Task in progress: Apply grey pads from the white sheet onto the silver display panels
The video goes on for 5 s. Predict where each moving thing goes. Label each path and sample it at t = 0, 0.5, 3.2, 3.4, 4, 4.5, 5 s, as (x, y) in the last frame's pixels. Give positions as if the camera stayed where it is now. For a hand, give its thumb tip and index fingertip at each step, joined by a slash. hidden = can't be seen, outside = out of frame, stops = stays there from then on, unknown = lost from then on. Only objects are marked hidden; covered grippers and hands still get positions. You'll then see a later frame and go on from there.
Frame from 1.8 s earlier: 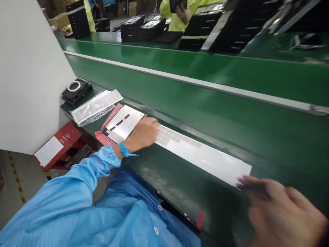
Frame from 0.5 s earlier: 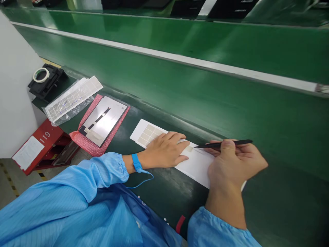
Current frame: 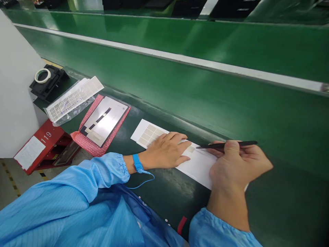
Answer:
black tweezers: (225, 145) (220, 144) hidden (289, 163) (295, 153) (298, 153) (310, 157)
small grey pad: (192, 148) (192, 148) hidden (284, 168) (294, 158) (298, 160) (322, 177)
right hand: (228, 144)/(228, 145) (220, 142)/(220, 146) unknown

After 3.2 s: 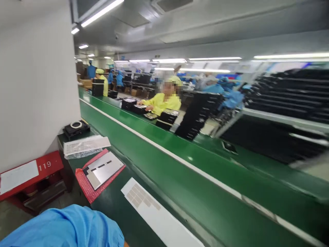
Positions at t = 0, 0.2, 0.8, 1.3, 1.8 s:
small grey pad: hidden outside (234, 245) (234, 245) (226, 240)

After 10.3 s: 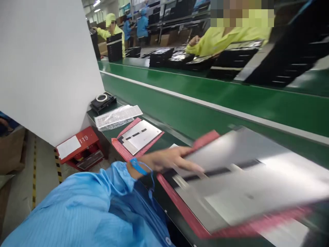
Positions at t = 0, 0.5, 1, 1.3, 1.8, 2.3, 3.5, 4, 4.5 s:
black tweezers: hidden hidden hidden (253, 179) (257, 186) (254, 184) outside hidden hidden
silver display panel on pink bubble wrap: (247, 182) (139, 135) (144, 130) stops
small grey pad: hidden (214, 169) (214, 169) (214, 169) (214, 169) (214, 169) outside outside hidden
left hand: (207, 183)/(212, 168) (134, 135)/(133, 131) (193, 172)/(199, 165) (203, 184)/(212, 172) (206, 186)/(216, 174) (206, 186)/(216, 173) (202, 210)/(219, 186) (194, 224)/(217, 209) outside

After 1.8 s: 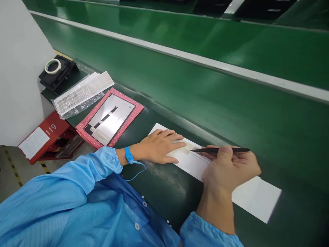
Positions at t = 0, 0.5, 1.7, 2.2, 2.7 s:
black tweezers: (219, 150) (217, 150) outside outside outside
small grey pad: (188, 148) (188, 148) (304, 202) outside outside
left hand: (176, 160)/(185, 145) (176, 160)/(185, 144) (173, 187)/(188, 162) (166, 199)/(185, 181) outside
right hand: (221, 150)/(224, 149) (219, 149)/(220, 149) outside unknown

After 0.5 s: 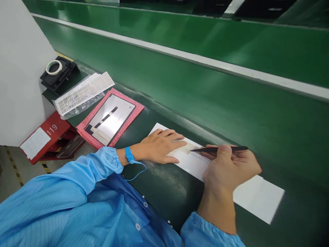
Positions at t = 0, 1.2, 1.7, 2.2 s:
black tweezers: (218, 150) outside outside outside
small grey pad: (187, 149) (308, 202) outside outside
left hand: (177, 160)/(185, 144) (174, 187)/(188, 162) (166, 199)/(186, 181) outside
right hand: (220, 148)/(221, 148) outside unknown

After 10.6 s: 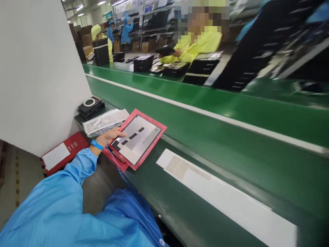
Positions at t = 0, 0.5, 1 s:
silver display panel on pink bubble wrap: (137, 138) (127, 141) (129, 139)
left hand: (129, 136)/(130, 135) (122, 138)/(120, 139) (190, 170)/(191, 164)

